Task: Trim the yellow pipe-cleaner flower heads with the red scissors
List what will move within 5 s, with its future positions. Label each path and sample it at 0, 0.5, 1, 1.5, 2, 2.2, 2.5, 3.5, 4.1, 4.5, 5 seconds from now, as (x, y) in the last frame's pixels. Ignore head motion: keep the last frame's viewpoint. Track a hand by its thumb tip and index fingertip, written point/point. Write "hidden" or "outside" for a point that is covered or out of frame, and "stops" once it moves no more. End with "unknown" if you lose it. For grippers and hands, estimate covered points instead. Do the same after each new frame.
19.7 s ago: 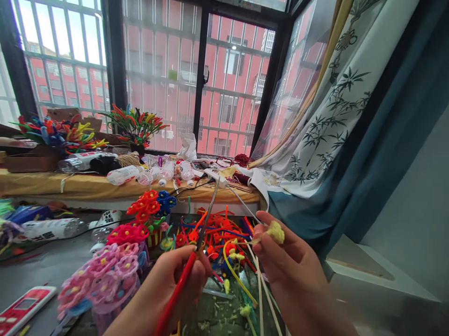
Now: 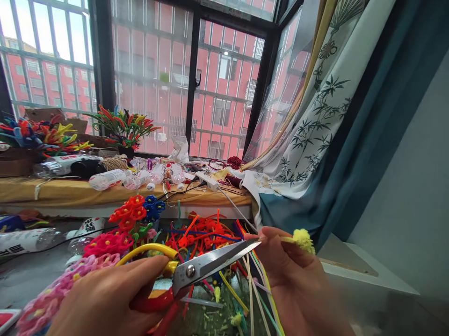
red and yellow handled scissors: hidden hidden (178, 246) (170, 247) (173, 279) (160, 328) outside outside outside outside outside
yellow pipe-cleaner flower head: (302, 240) (301, 237) (259, 235) (218, 237) (222, 246) (225, 272) outside (240, 314) (257, 300) (252, 292) (254, 291)
right hand: (268, 237)/(264, 232) (272, 237)/(268, 235) (232, 242)/(229, 242) (205, 248)/(206, 249) (212, 253)/(213, 256) (214, 282)/(214, 285) outside (236, 321)/(240, 304) (249, 309)/(253, 297) (245, 298)/(250, 288) (249, 295)/(253, 284)

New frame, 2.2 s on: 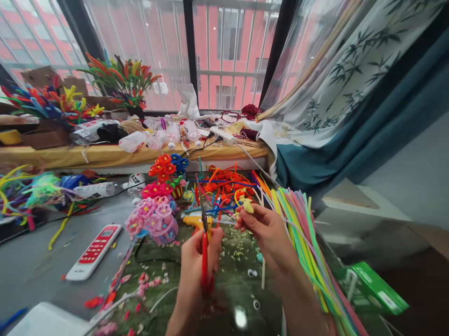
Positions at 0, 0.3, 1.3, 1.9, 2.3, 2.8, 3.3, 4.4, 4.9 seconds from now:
red and yellow handled scissors: (206, 233) (207, 253) (213, 252) (217, 258) (232, 270) (234, 272) (235, 274) (223, 268) (233, 270)
yellow pipe-cleaner flower head: (247, 205) (256, 240) (256, 227) (269, 221) (266, 216) (268, 216) (267, 215) (264, 214) (260, 216)
left hand: (226, 227)/(220, 245) (226, 246)/(223, 265) (232, 238)/(230, 252) (235, 268)/(226, 261) (244, 284)/(230, 285) (237, 282)/(229, 296) (237, 283)/(231, 293) (233, 278)/(227, 286) (239, 289)/(233, 287)
right hand: (240, 211)/(238, 213) (248, 243)/(244, 244) (254, 231)/(256, 223) (263, 225)/(267, 219) (261, 220)/(265, 214) (264, 218)/(267, 212) (265, 217)/(267, 213) (263, 215)/(263, 211) (258, 216)/(260, 214)

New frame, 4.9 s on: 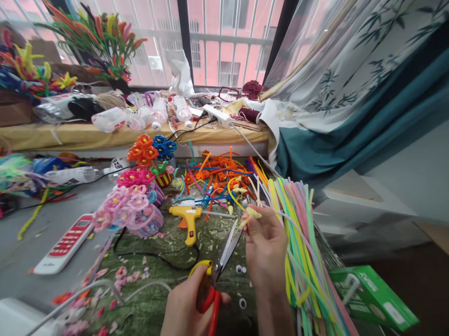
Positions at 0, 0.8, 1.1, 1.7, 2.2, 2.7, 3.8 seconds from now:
left hand: (221, 291)/(216, 288) (225, 288)/(216, 294) (225, 288)/(216, 296) (225, 287)/(215, 297) (226, 287)/(213, 300) (226, 290)/(212, 304) (212, 298)/(213, 290)
right hand: (247, 215)/(251, 212) (244, 217)/(248, 215) (244, 218)/(248, 215) (246, 217)/(250, 214) (246, 218)/(250, 214) (248, 220)/(252, 217) (247, 224)/(251, 221)

